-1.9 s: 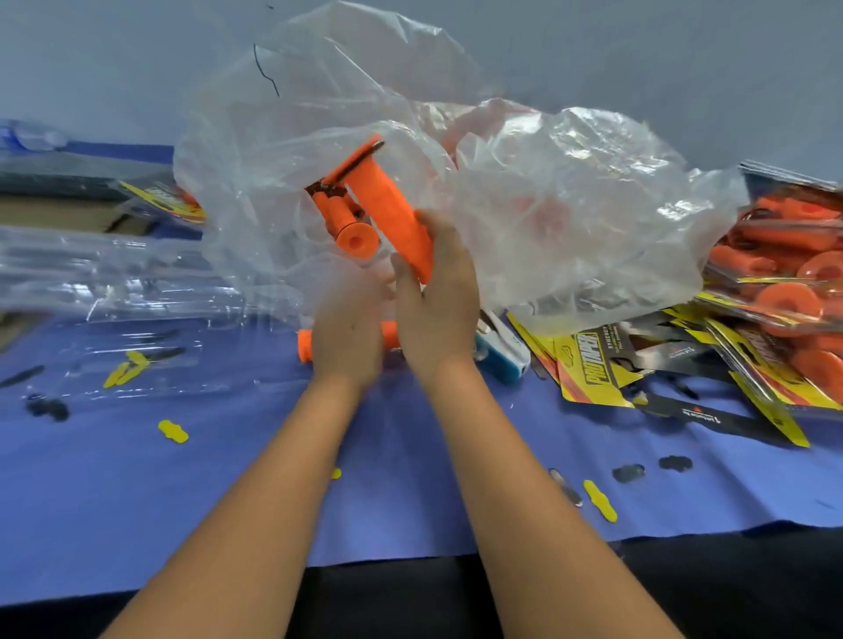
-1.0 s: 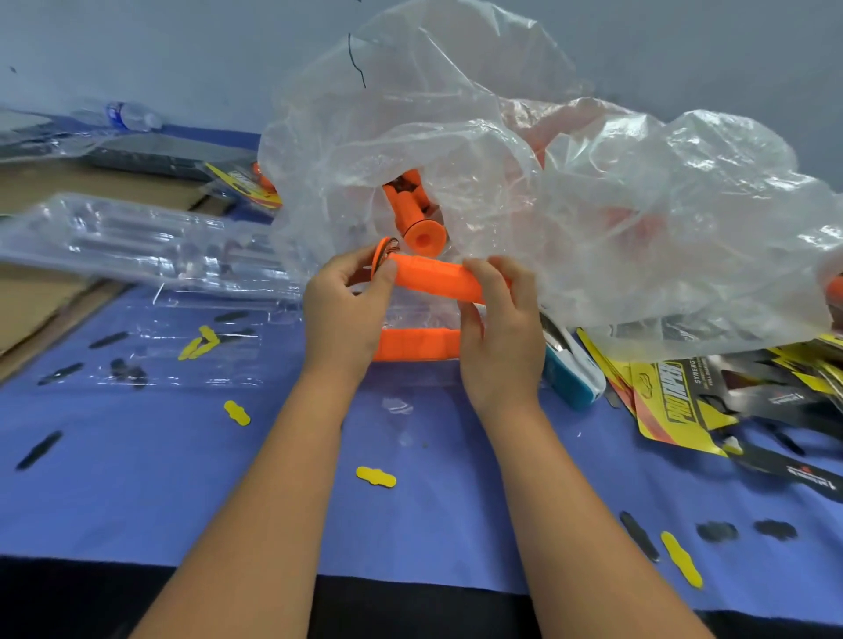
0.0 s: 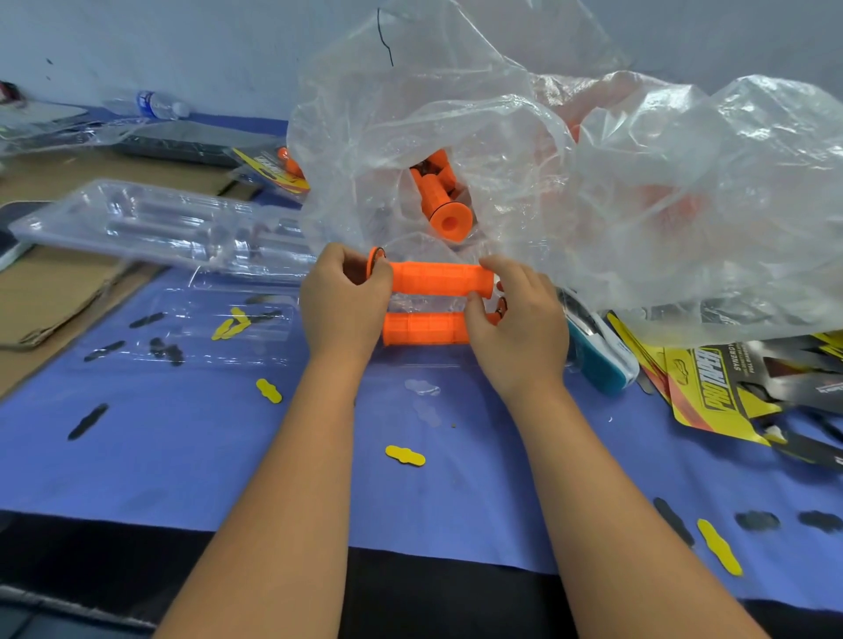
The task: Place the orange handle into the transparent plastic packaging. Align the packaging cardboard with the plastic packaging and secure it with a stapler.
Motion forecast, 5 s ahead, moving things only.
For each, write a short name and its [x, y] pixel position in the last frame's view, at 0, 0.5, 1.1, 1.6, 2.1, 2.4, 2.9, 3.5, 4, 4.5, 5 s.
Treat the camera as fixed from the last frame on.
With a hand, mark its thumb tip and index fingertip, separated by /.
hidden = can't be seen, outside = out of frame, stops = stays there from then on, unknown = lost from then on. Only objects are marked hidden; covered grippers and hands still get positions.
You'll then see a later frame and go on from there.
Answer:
orange handle grip: [432, 278] [425, 285] [422, 282] [422, 284] [411, 272] [422, 277] [424, 286] [420, 285] [425, 291] stops
yellow and black packaging card: [751, 385] [751, 385] [751, 385] [751, 385] [751, 385] [751, 385] [751, 385] [751, 385] [751, 385] [751, 385] [791, 401]
left hand: [381, 253]/[370, 270] [365, 258]/[353, 253] [323, 254]/[355, 233] [380, 300]/[384, 244] [365, 295]/[375, 229] [374, 296]/[388, 230] [318, 241]/[352, 229] [363, 295]/[377, 254] [337, 243]/[358, 223] [640, 327]/[666, 334] [700, 419]/[704, 422]
right hand: [477, 295]/[481, 259] [471, 295]/[474, 262] [472, 306]/[466, 274] [472, 304]/[467, 280] [469, 302]/[457, 277] [477, 302]/[464, 278] [488, 295]/[483, 262] [485, 300]/[478, 278] [497, 276]/[486, 270] [816, 338]/[796, 332] [743, 347]/[734, 367]

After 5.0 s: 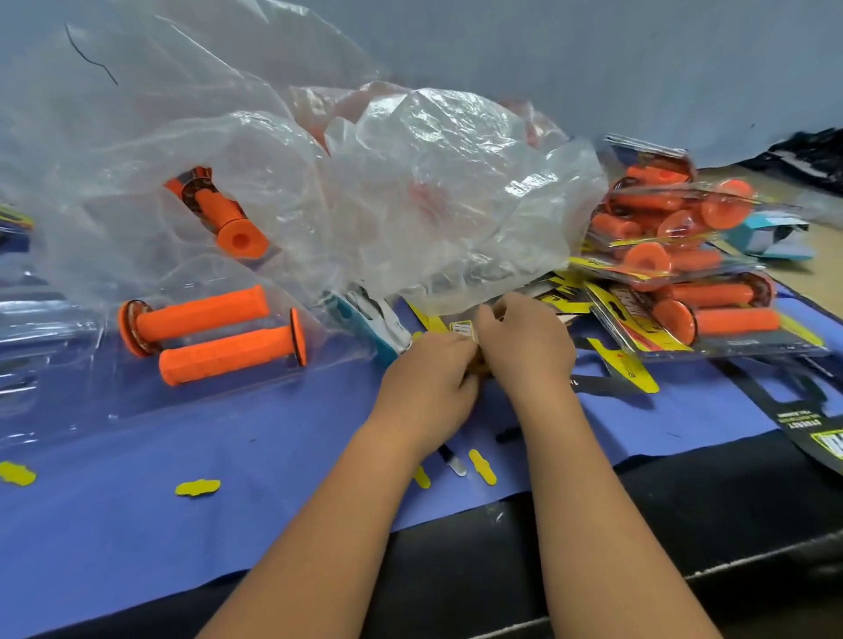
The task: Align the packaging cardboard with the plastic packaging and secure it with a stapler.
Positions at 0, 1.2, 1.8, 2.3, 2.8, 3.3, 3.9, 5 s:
yellow and black packaging card: [527, 336] [504, 339] [470, 338] [469, 340] [486, 341] [459, 309] [391, 247] [168, 274]
yellow and black packaging card: hidden hidden hidden hidden hidden hidden [458, 298] [509, 334]
left hand: [468, 369]/[473, 370] [411, 283]/[399, 275] [394, 286]/[396, 292] [397, 314]/[420, 294] [420, 319]/[411, 332] [384, 278]/[378, 291] [269, 222]/[279, 232] [53, 200]/[91, 100]
right hand: [494, 302]/[497, 320] [426, 293]/[423, 305] [428, 300]/[426, 315] [431, 301]/[438, 317] [423, 305]/[434, 270] [446, 280]/[474, 256] [511, 271]/[564, 237] [181, 221]/[163, 110]

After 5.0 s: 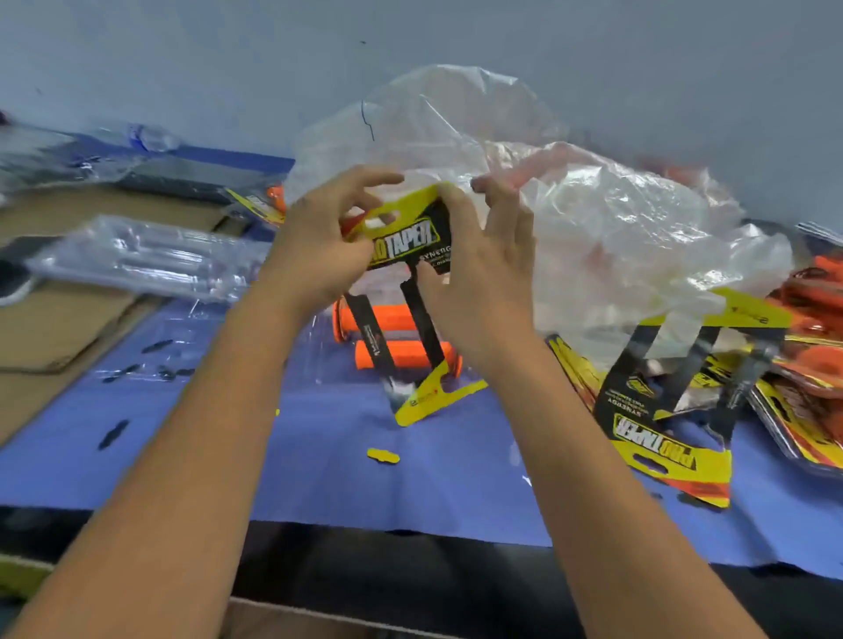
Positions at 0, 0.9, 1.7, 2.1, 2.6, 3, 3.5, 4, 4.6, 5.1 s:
orange handle grip: [389, 318] [389, 318] [389, 318] [389, 318] [390, 321] [383, 310] [377, 298] [393, 306] stops
orange handle grip: [406, 354] [406, 354] [406, 354] [406, 354] [403, 361] [399, 350] [389, 341] [410, 344] [403, 350] [402, 333]
clear plastic clamshell package: [316, 343] [316, 343] [316, 343] [316, 343] [350, 343] [340, 331] [328, 322] [327, 332] [319, 332] [321, 328]
yellow and black packaging card: [411, 300] [400, 324] [412, 340] [409, 336] [423, 343] [413, 334] [403, 324] [421, 324] [419, 334] [411, 323]
left hand: [353, 236]/[402, 178] [304, 299]/[320, 283] [314, 317]/[321, 309] [379, 345]/[345, 283] [395, 374]/[352, 278] [389, 361]/[330, 277] [317, 318]/[271, 281] [245, 323]/[202, 308] [231, 333]/[193, 319] [271, 321]/[247, 290]
right hand: [430, 264]/[441, 187] [472, 323]/[460, 296] [491, 329]/[503, 283] [460, 333]/[483, 310] [467, 330]/[470, 315] [484, 337]/[488, 324] [457, 348]/[467, 328] [486, 339]/[491, 329] [468, 345]/[468, 312] [468, 336]/[466, 318]

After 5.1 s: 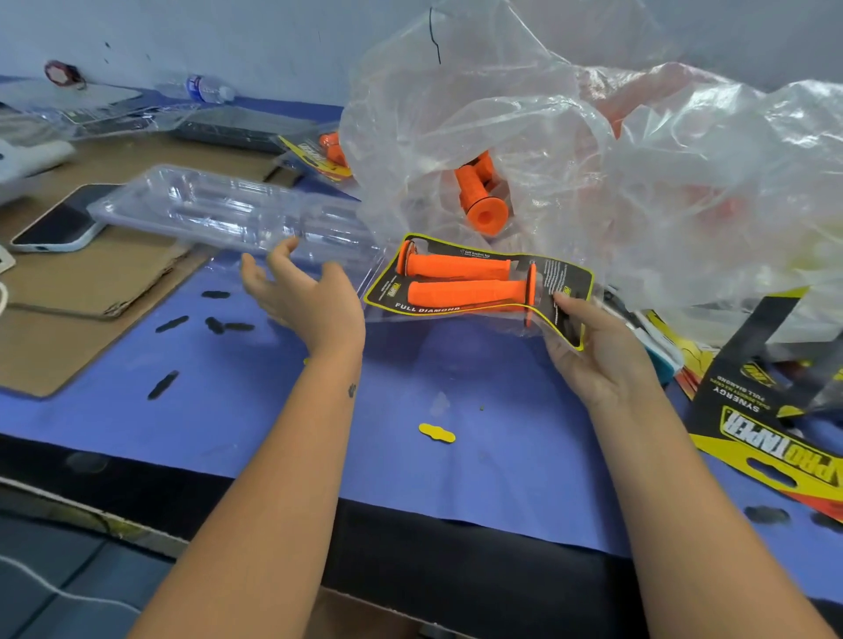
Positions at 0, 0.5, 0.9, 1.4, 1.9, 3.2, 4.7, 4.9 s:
orange handle grip: [454, 266] [467, 271] [468, 276] [454, 238] [481, 294] [521, 264] [485, 243] [486, 248]
orange handle grip: [469, 292] [504, 309] [515, 318] [407, 236] [421, 271] [487, 215] [451, 204] [452, 208]
clear plastic clamshell package: [375, 283] [493, 297] [514, 297] [402, 195] [451, 267] [511, 223] [479, 212] [480, 216]
yellow and black packaging card: [477, 282] [502, 297] [516, 297] [404, 195] [451, 267] [511, 223] [479, 212] [481, 217]
teal and white stapler: [648, 343] [648, 343] [648, 343] [648, 343] [648, 343] [648, 343] [574, 304] [563, 304]
left hand: [323, 274]/[298, 238] [467, 294]/[491, 297] [521, 378]/[532, 291] [383, 222]/[389, 213] [405, 242]/[435, 248] [494, 278]/[493, 277] [462, 263]/[468, 257] [463, 265]/[467, 260]
right hand: [544, 300]/[545, 279] [576, 291]/[574, 279] [625, 272]/[583, 264] [550, 282]/[538, 262] [502, 304]/[515, 330] [525, 297]/[528, 303] [594, 257]/[551, 256] [588, 258]/[524, 266]

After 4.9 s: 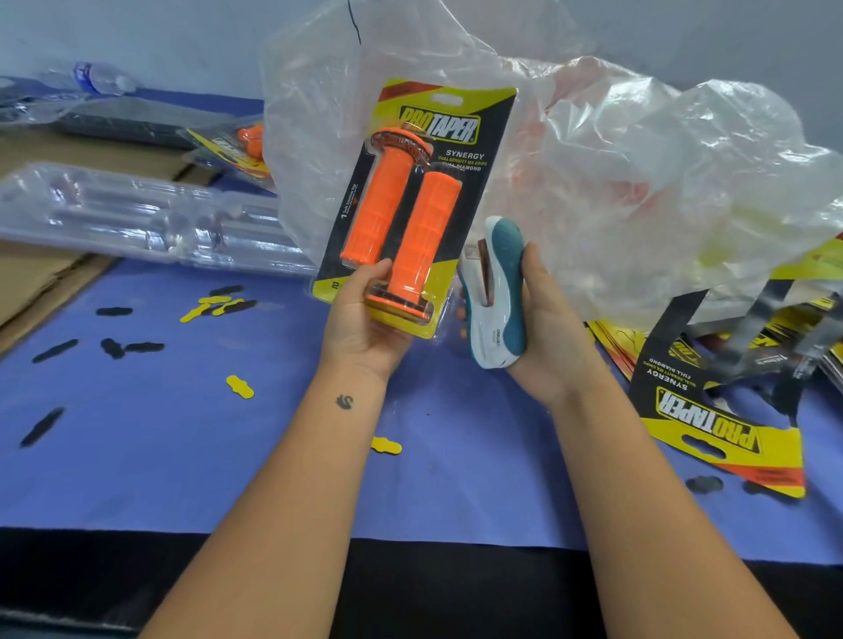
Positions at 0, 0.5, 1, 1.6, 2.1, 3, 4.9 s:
orange handle grip: [421, 241] [423, 253] [430, 260] [428, 264] [436, 249] [437, 252] hidden
orange handle grip: [382, 200] [386, 198] [401, 207] [402, 211] [421, 197] [430, 206] hidden
clear plastic clamshell package: [412, 208] [415, 209] [425, 226] [424, 234] [441, 220] [452, 225] hidden
yellow and black packaging card: [412, 208] [415, 209] [425, 226] [424, 234] [441, 220] [452, 225] hidden
teal and white stapler: [495, 292] [483, 307] [461, 341] [461, 351] [459, 344] [455, 345] hidden
left hand: [399, 260]/[402, 255] [396, 261]/[392, 263] [396, 263]/[398, 262] [392, 263]/[394, 261] [348, 251]/[377, 242] [433, 276]/[425, 270] unknown
right hand: [523, 245]/[461, 258] [478, 265]/[459, 275] [430, 295]/[433, 322] [422, 301]/[428, 337] [430, 286]/[422, 315] [420, 279]/[420, 330] unknown

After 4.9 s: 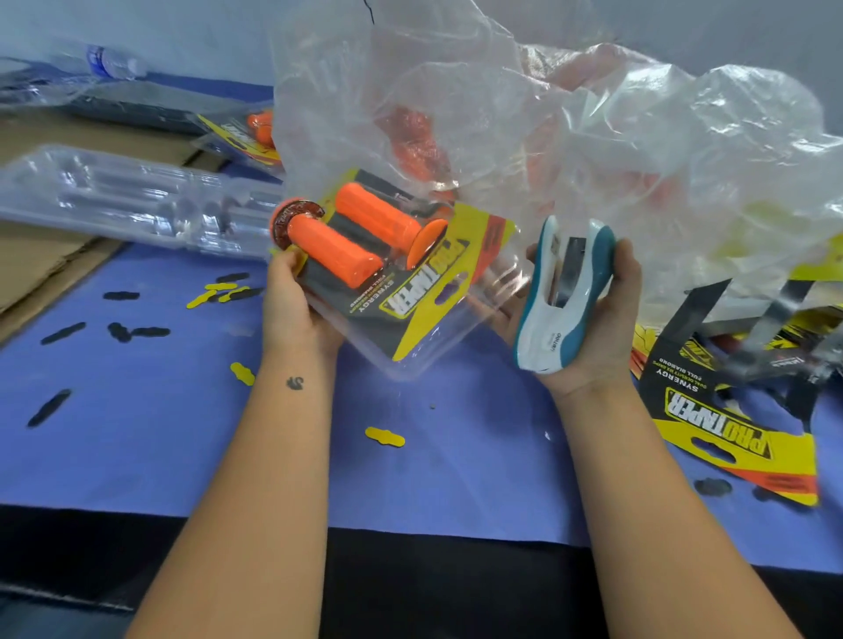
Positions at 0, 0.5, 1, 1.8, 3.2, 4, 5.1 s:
orange handle grip: hidden hidden [400, 259] [527, 195] [527, 193] [529, 196] [532, 199]
orange handle grip: hidden hidden [457, 279] [512, 242] [516, 227] [521, 230] [524, 232]
clear plastic clamshell package: hidden hidden [432, 312] [493, 227] [497, 215] [500, 217] [506, 222]
yellow and black packaging card: hidden hidden [431, 308] [493, 225] [497, 212] [500, 214] [506, 219]
teal and white stapler: hidden hidden [569, 296] [529, 296] [471, 318] [475, 310] [468, 299]

